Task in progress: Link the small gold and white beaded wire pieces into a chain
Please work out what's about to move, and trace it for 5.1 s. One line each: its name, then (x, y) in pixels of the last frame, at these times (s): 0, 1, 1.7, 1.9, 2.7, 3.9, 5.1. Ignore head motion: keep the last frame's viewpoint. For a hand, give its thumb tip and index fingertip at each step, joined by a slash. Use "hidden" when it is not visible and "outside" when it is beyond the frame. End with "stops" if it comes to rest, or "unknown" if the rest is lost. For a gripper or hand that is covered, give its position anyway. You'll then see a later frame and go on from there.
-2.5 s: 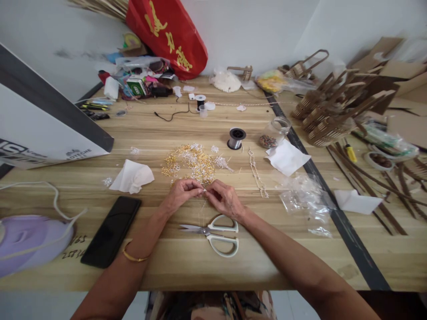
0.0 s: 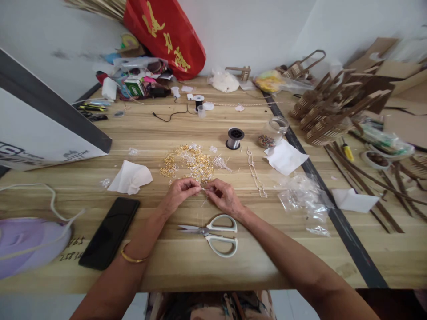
small beaded wire piece: (203, 189) (201, 192) (203, 198) stops
left hand: (202, 189)/(200, 190) (202, 186)/(200, 187) (207, 194)/(205, 195) (205, 192)/(204, 192) (207, 191)/(203, 190) (204, 194)/(202, 193) (206, 202)/(204, 200)

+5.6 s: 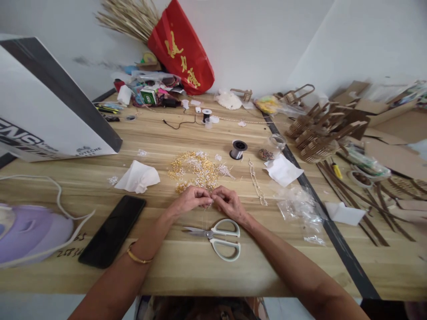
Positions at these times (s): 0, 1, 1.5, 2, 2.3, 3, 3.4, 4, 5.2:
left hand: (214, 201)/(211, 203) (212, 193)/(209, 194) (212, 193)/(208, 196) (211, 192)/(208, 195) (211, 193)/(208, 195) (211, 196)/(209, 197) (211, 198)/(209, 196) (212, 197)/(211, 196) (211, 195)/(209, 196)

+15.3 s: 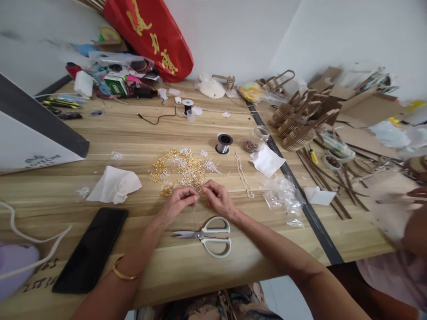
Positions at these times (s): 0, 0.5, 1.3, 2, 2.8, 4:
white-handled scissors: (206, 236) (206, 236) (218, 235) (218, 221) (212, 214) (215, 214)
right hand: (203, 189)/(204, 195) (213, 212)/(207, 203) (228, 246)/(215, 237) (215, 245)/(214, 214) (212, 227)/(208, 208) (216, 225)/(211, 208)

